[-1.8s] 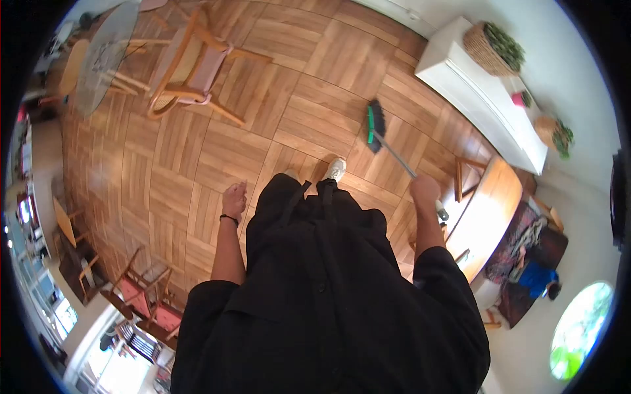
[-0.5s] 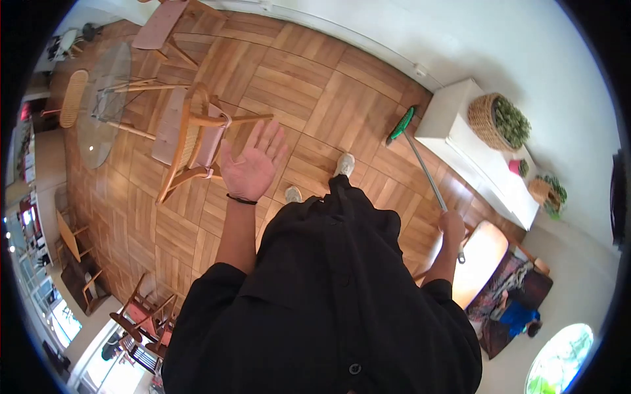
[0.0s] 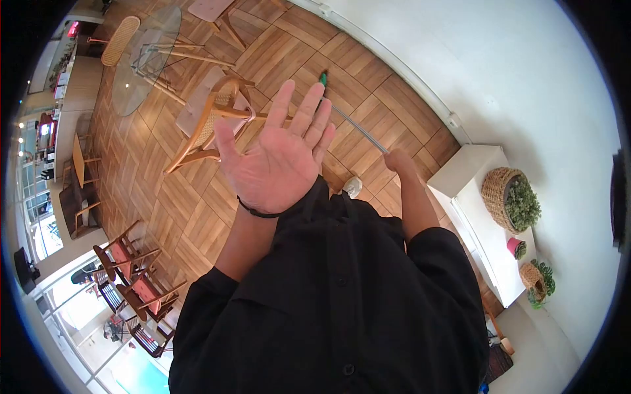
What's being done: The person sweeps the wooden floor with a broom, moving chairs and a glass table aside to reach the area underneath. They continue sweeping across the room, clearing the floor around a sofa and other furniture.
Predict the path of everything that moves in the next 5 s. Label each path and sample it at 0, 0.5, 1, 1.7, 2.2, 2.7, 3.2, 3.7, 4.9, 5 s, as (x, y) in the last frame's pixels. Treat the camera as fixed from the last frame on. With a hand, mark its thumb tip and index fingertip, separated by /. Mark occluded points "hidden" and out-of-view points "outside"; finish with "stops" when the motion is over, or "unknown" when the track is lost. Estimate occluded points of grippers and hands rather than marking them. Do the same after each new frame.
broom with green head and silver handle: (355, 125) (409, 133) (416, 100) (305, 33) (448, 84) (374, 40) (328, 15) (465, 111) (358, 15) (329, 8)
right hand: (386, 153)/(393, 157) (450, 183)/(456, 196) (437, 132)/(444, 144) (346, 43)/(354, 51) (490, 116)/(498, 130) (409, 58)/(418, 69) (375, 30)/(385, 41) (485, 139)/(490, 152) (377, 24)/(380, 30) (351, 12)/(355, 17)

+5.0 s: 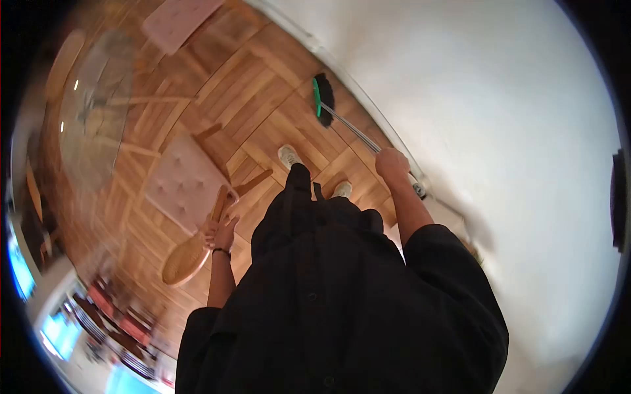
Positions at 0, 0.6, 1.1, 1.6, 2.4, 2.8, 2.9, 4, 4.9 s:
broom with green head and silver handle: (355, 130) (281, 57) (208, 68) (144, 75) (119, 180) (114, 187) (117, 187) (112, 205) (224, 84)
left hand: (237, 217)/(208, 217) (229, 218)/(202, 219) (203, 232)/(212, 240) (200, 235)/(208, 237) (188, 252)/(200, 258) (193, 252)/(204, 259) (193, 252)/(204, 260) (186, 253)/(199, 259) (216, 217)/(209, 240)
right hand: (382, 157)/(384, 159) (324, 60)/(338, 61) (235, 52)/(243, 52) (163, 38)/(175, 32) (121, 159)/(128, 151) (120, 168)/(124, 167) (121, 168)/(125, 166) (120, 195)/(123, 195) (253, 70)/(266, 68)

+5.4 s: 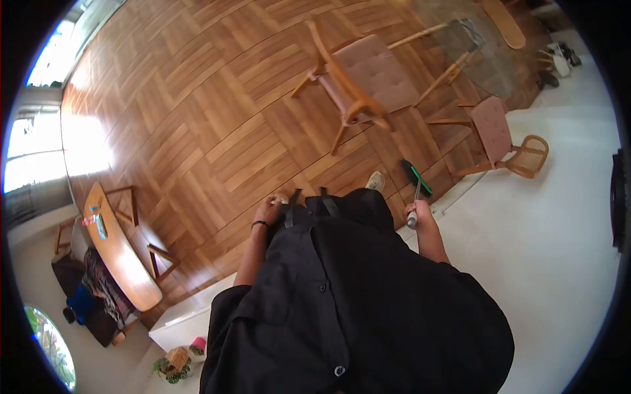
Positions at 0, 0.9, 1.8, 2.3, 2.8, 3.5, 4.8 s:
broom with green head and silver handle: (417, 192) (316, 122) outside outside outside outside outside
left hand: (279, 201)/(273, 198) (151, 169)/(151, 171) outside outside outside outside outside
right hand: (413, 203)/(414, 207) (296, 127)/(295, 130) outside outside (317, 4)/(316, 2) (329, 8)/(327, 8) outside

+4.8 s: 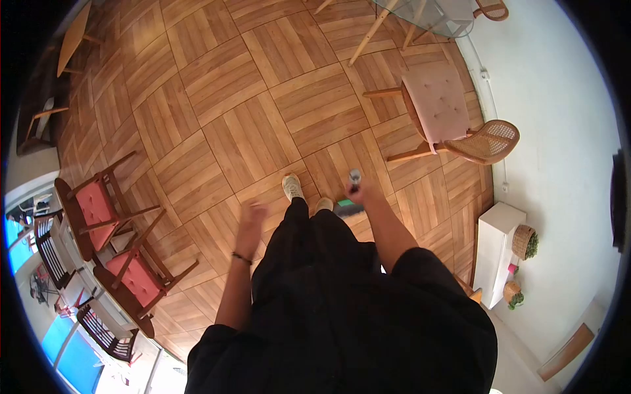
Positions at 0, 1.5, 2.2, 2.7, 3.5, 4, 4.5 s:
broom with green head and silver handle: (351, 197) (375, 271) (371, 200) (304, 60) (348, 320) (277, 218) (224, 47)
left hand: (262, 210)/(260, 202) (402, 288)/(402, 285) (444, 255)/(445, 252) (418, 269)/(418, 266) (408, 304)/(409, 299) (391, 286)/(396, 281) (334, 307)/(337, 303)
right hand: (352, 177)/(353, 179) (401, 242)/(402, 231) (387, 163)/(386, 148) (320, 36)/(320, 30) (348, 306)/(346, 298) (284, 179)/(285, 159) (230, 23)/(234, 16)

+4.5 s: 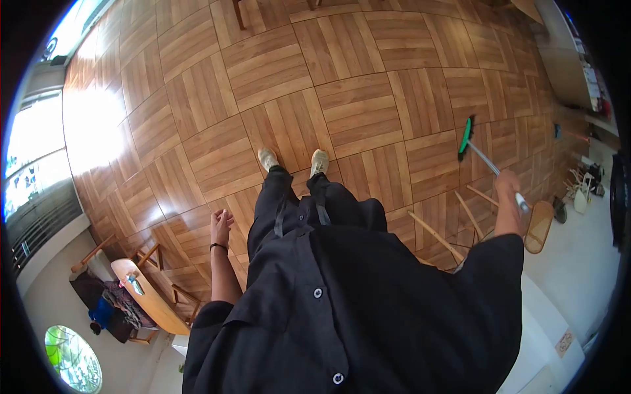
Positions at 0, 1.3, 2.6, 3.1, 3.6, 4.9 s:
broom with green head and silver handle: (487, 162) (275, 77) (173, 37) (204, 24) (412, 45) outside
left hand: (225, 209)/(224, 209) (197, 192)/(201, 198) (157, 136)/(162, 142) (160, 165)/(165, 173) (189, 46)/(191, 54) (210, 44)/(209, 55)
right hand: (502, 176)/(505, 178) (322, 85)/(333, 90) (198, 27)/(206, 29) (227, 32)/(234, 39) (438, 63)/(441, 70) (425, 10)/(430, 21)

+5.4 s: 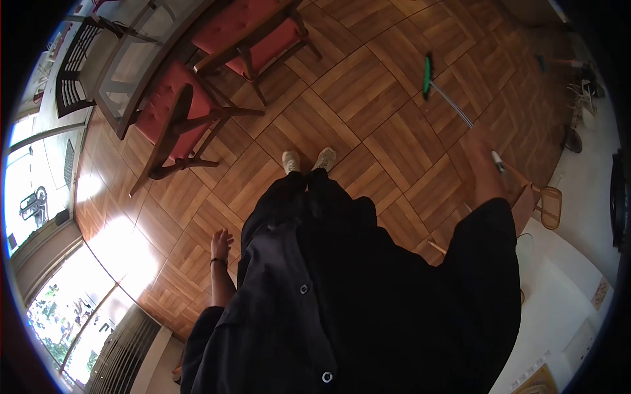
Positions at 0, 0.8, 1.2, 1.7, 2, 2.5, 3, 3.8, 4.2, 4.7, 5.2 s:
broom with green head and silver handle: (456, 108) (306, 145) (411, 84) (344, 96) (317, 90) (291, 100) (386, 116) (413, 38) (363, 11) (463, 23) outside
left hand: (225, 229)/(226, 230) (110, 264)/(150, 246) unknown
right hand: (472, 127)/(475, 131) (355, 146)/(366, 148) (449, 115)/(457, 125) (407, 128)/(414, 141) (363, 124)/(371, 138) (324, 126)/(334, 135) (427, 148)/(435, 153) (447, 72)/(448, 84) (405, 33)/(408, 44) (484, 38)/(491, 48) outside

